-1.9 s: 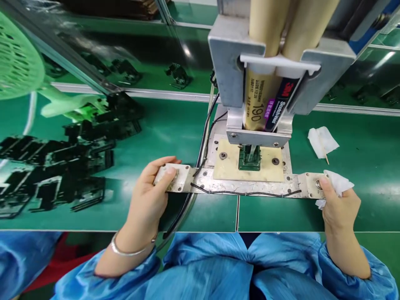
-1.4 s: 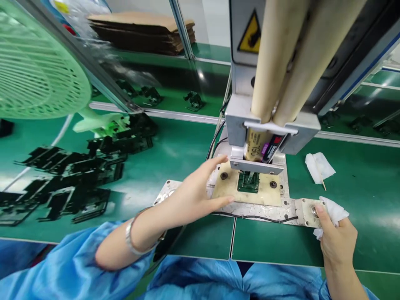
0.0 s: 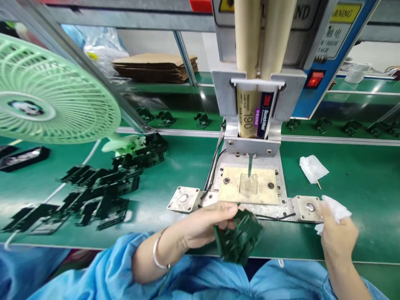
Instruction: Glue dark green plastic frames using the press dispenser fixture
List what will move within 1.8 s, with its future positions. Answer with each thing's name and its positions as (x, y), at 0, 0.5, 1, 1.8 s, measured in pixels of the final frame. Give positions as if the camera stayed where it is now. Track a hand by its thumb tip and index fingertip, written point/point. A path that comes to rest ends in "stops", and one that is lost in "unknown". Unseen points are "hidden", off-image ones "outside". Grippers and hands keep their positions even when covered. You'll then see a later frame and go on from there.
dark green plastic frame: (238, 237) outside (236, 285) (242, 280)
white wiping cloth: (335, 211) outside (263, 297) (269, 290)
left hand: (240, 209)/(248, 224) (243, 275)/outside outside/(237, 250) outside/(244, 246)
right hand: (321, 206)/(324, 204) outside unknown

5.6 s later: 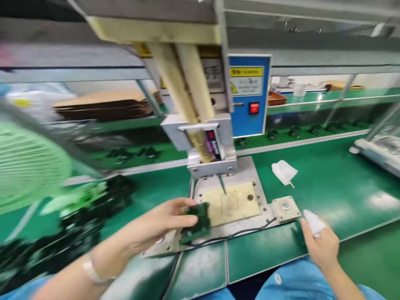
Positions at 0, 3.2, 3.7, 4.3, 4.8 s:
dark green plastic frame: (196, 222) hidden (227, 199) stops
white wiping cloth: (314, 223) (291, 194) (293, 195) (298, 204) (298, 204)
right hand: (301, 223)/(303, 218) (279, 197)/(282, 191) (280, 197)/(283, 190) (284, 202)/(288, 198) (284, 203)/(289, 200)

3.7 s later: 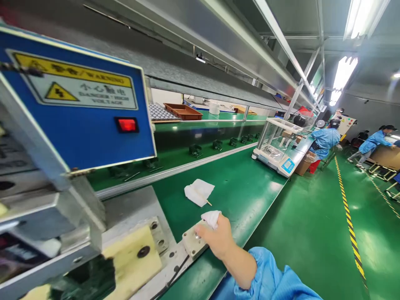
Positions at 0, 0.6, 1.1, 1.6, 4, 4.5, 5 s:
white wiping cloth: (211, 219) (217, 227) (218, 227) (219, 226) hidden hidden (216, 224)
right hand: (195, 230)/(201, 219) (201, 234)/(209, 225) (201, 235)/(210, 226) (202, 233)/(212, 224) unknown

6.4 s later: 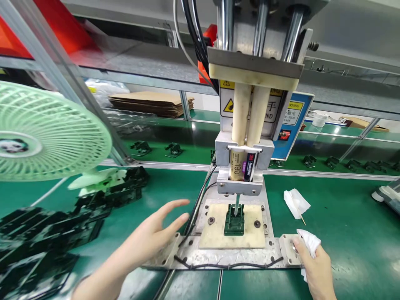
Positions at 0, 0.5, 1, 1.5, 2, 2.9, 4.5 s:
left hand: (190, 216)/(189, 203) (169, 229)/(174, 221) (170, 229)/(172, 224) stops

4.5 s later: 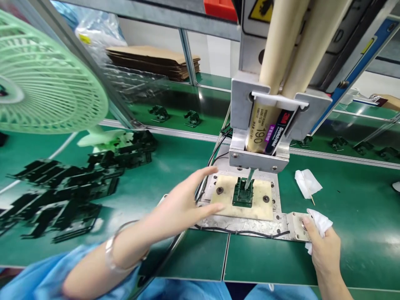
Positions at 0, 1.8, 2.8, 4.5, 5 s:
dark green plastic frame: (243, 193) (240, 282) outside (220, 124) (220, 124)
dark green plastic frame: (192, 118) (192, 118) (192, 118) (192, 118) (194, 147)
white wiping cloth: (319, 224) hidden outside hidden hidden

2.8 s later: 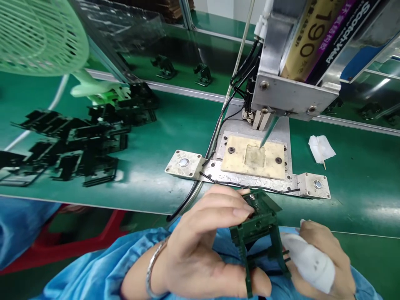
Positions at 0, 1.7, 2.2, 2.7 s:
dark green plastic frame: (259, 236) (225, 79) (225, 79) hidden
dark green plastic frame: (203, 74) (203, 74) (206, 103) (211, 163)
left hand: (266, 298)/(245, 213) (228, 70)/(221, 59) unknown

